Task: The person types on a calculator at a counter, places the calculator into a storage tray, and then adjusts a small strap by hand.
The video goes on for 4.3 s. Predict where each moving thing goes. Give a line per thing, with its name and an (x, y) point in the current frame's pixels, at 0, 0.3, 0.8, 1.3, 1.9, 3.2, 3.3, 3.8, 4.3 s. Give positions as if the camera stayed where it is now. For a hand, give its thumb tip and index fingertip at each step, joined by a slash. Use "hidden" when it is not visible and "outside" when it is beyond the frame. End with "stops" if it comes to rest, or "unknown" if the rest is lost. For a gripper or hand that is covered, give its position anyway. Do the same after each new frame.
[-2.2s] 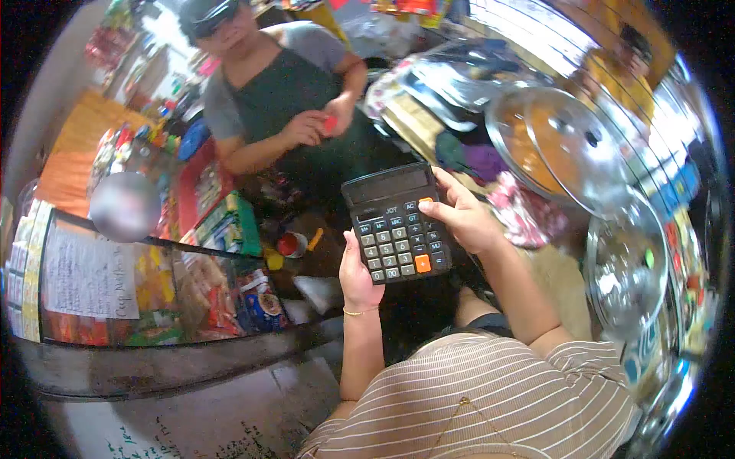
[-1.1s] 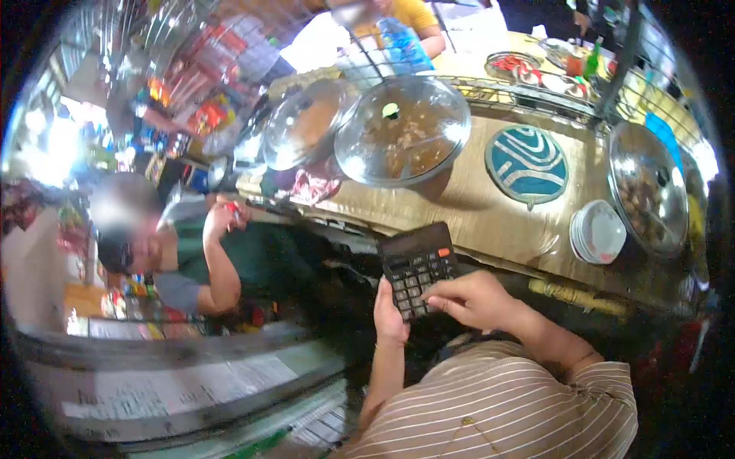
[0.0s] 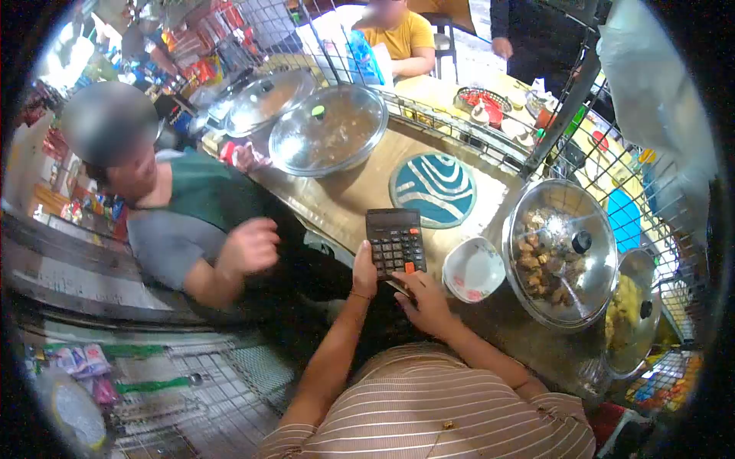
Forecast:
left hand: (365, 239)/(381, 239) (365, 230)/(380, 228) (368, 230)/(367, 212) (335, 229)/(359, 210) (343, 222)/(361, 210) (353, 226)/(359, 209) (356, 228)/(359, 210) stops
right hand: (401, 293)/(398, 273) (404, 274)/(403, 251) (392, 266)/(392, 243) (371, 270)/(372, 255) (388, 274)/(397, 254) (400, 269)/(411, 232) (399, 269)/(405, 236) (380, 264)/(385, 250) (369, 270)/(374, 260)

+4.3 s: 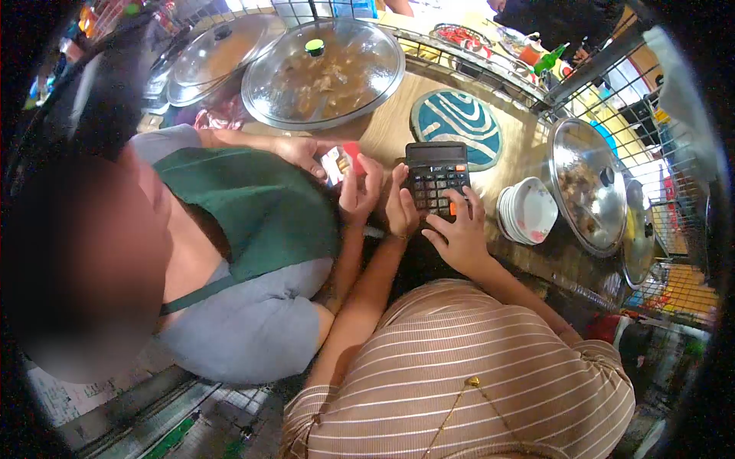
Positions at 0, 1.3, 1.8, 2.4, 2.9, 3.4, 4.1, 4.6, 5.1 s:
left hand: (402, 185)/(398, 163) (422, 200)/(407, 172) (432, 211)/(415, 180) (439, 214)/(417, 181) (434, 214)/(410, 168) (431, 217)/(406, 155) stops
right hand: (429, 232)/(431, 219) (440, 228)/(466, 192) (445, 222)/(471, 189) (454, 218)/(472, 190) (459, 213)/(478, 190) (458, 214)/(473, 191) (448, 217)/(441, 199) (445, 212)/(437, 195) (456, 209)/(463, 193)

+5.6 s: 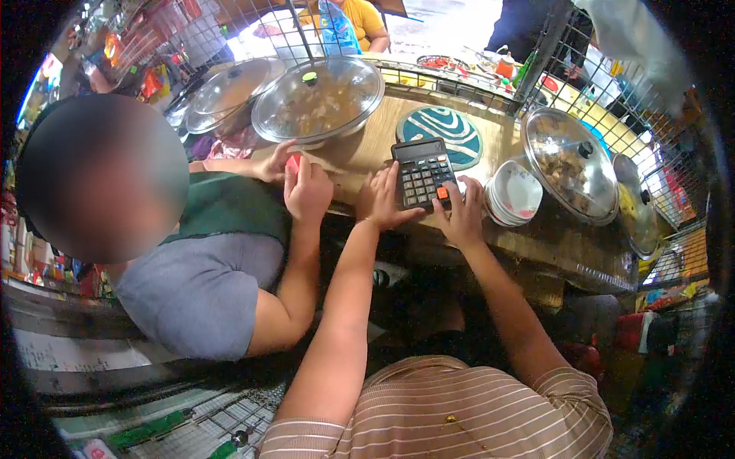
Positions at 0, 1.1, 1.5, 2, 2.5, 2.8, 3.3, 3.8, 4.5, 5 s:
right hand: (437, 200)/(448, 183) (437, 201)/(447, 185) (436, 202)/(445, 191) (433, 203)/(439, 186) (413, 204)/(414, 193) (421, 195)/(422, 185) (434, 195)/(438, 185) (439, 200)/(448, 188) (437, 201)/(453, 182) (437, 202)/(452, 182)

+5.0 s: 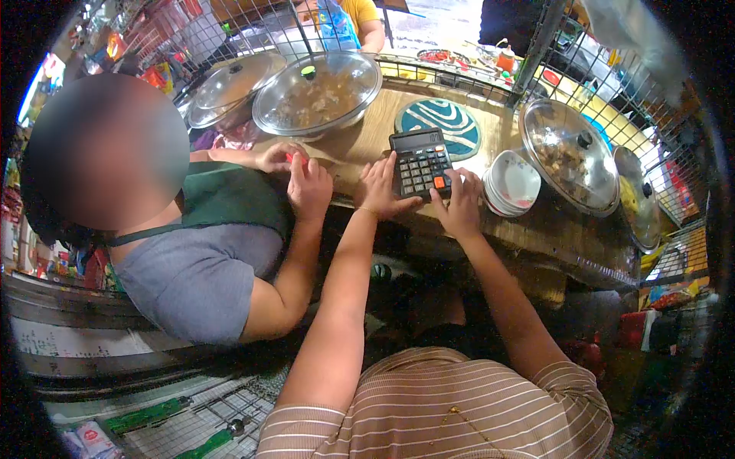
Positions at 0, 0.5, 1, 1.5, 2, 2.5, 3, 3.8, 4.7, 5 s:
right hand: (434, 191)/(449, 171) (432, 193)/(440, 173) (427, 185)/(425, 174) (421, 191)/(417, 179) (438, 191)/(434, 176) (434, 192)/(452, 165) (427, 192)/(429, 174) (426, 182)/(425, 172) (422, 197)/(455, 153) (420, 199)/(457, 154)

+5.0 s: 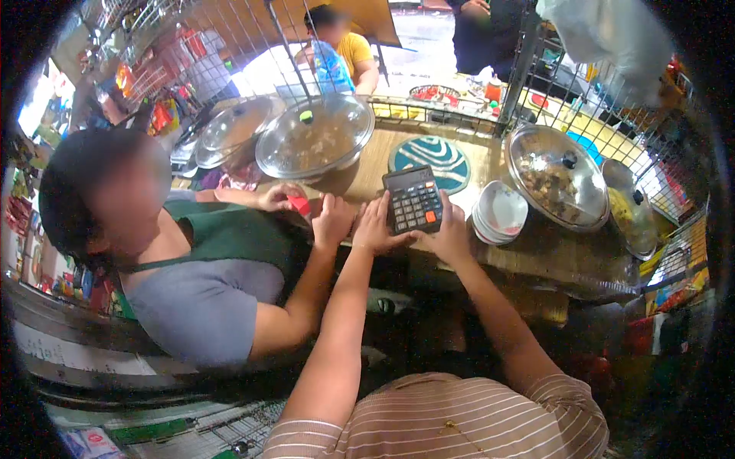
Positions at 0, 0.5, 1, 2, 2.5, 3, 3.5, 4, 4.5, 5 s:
right hand: (412, 235)/(445, 189) (419, 230)/(448, 189) (421, 231)/(446, 191) (425, 231)/(441, 197) (425, 231)/(439, 196) (423, 230)/(437, 196) (422, 229)/(436, 196) (418, 217)/(416, 204) (408, 217)/(405, 208) (424, 214)/(426, 197)

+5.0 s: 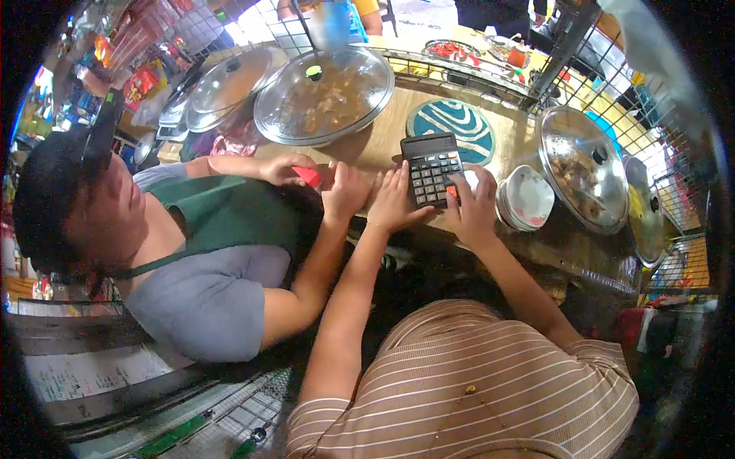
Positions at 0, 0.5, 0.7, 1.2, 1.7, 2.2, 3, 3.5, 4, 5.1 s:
left hand: (431, 210)/(401, 160) (432, 208)/(402, 159) (431, 209)/(402, 159) (431, 209)/(402, 160) (429, 207)/(403, 171) (417, 201)/(404, 177) stops
right hand: (450, 195)/(454, 177) (473, 174)/(481, 156) (458, 197)/(473, 173) (445, 209)/(471, 171) (448, 209)/(475, 172) (451, 208)/(472, 173) (449, 209)/(469, 173) (448, 208)/(469, 175) (450, 206)/(470, 173) (460, 200)/(455, 189)

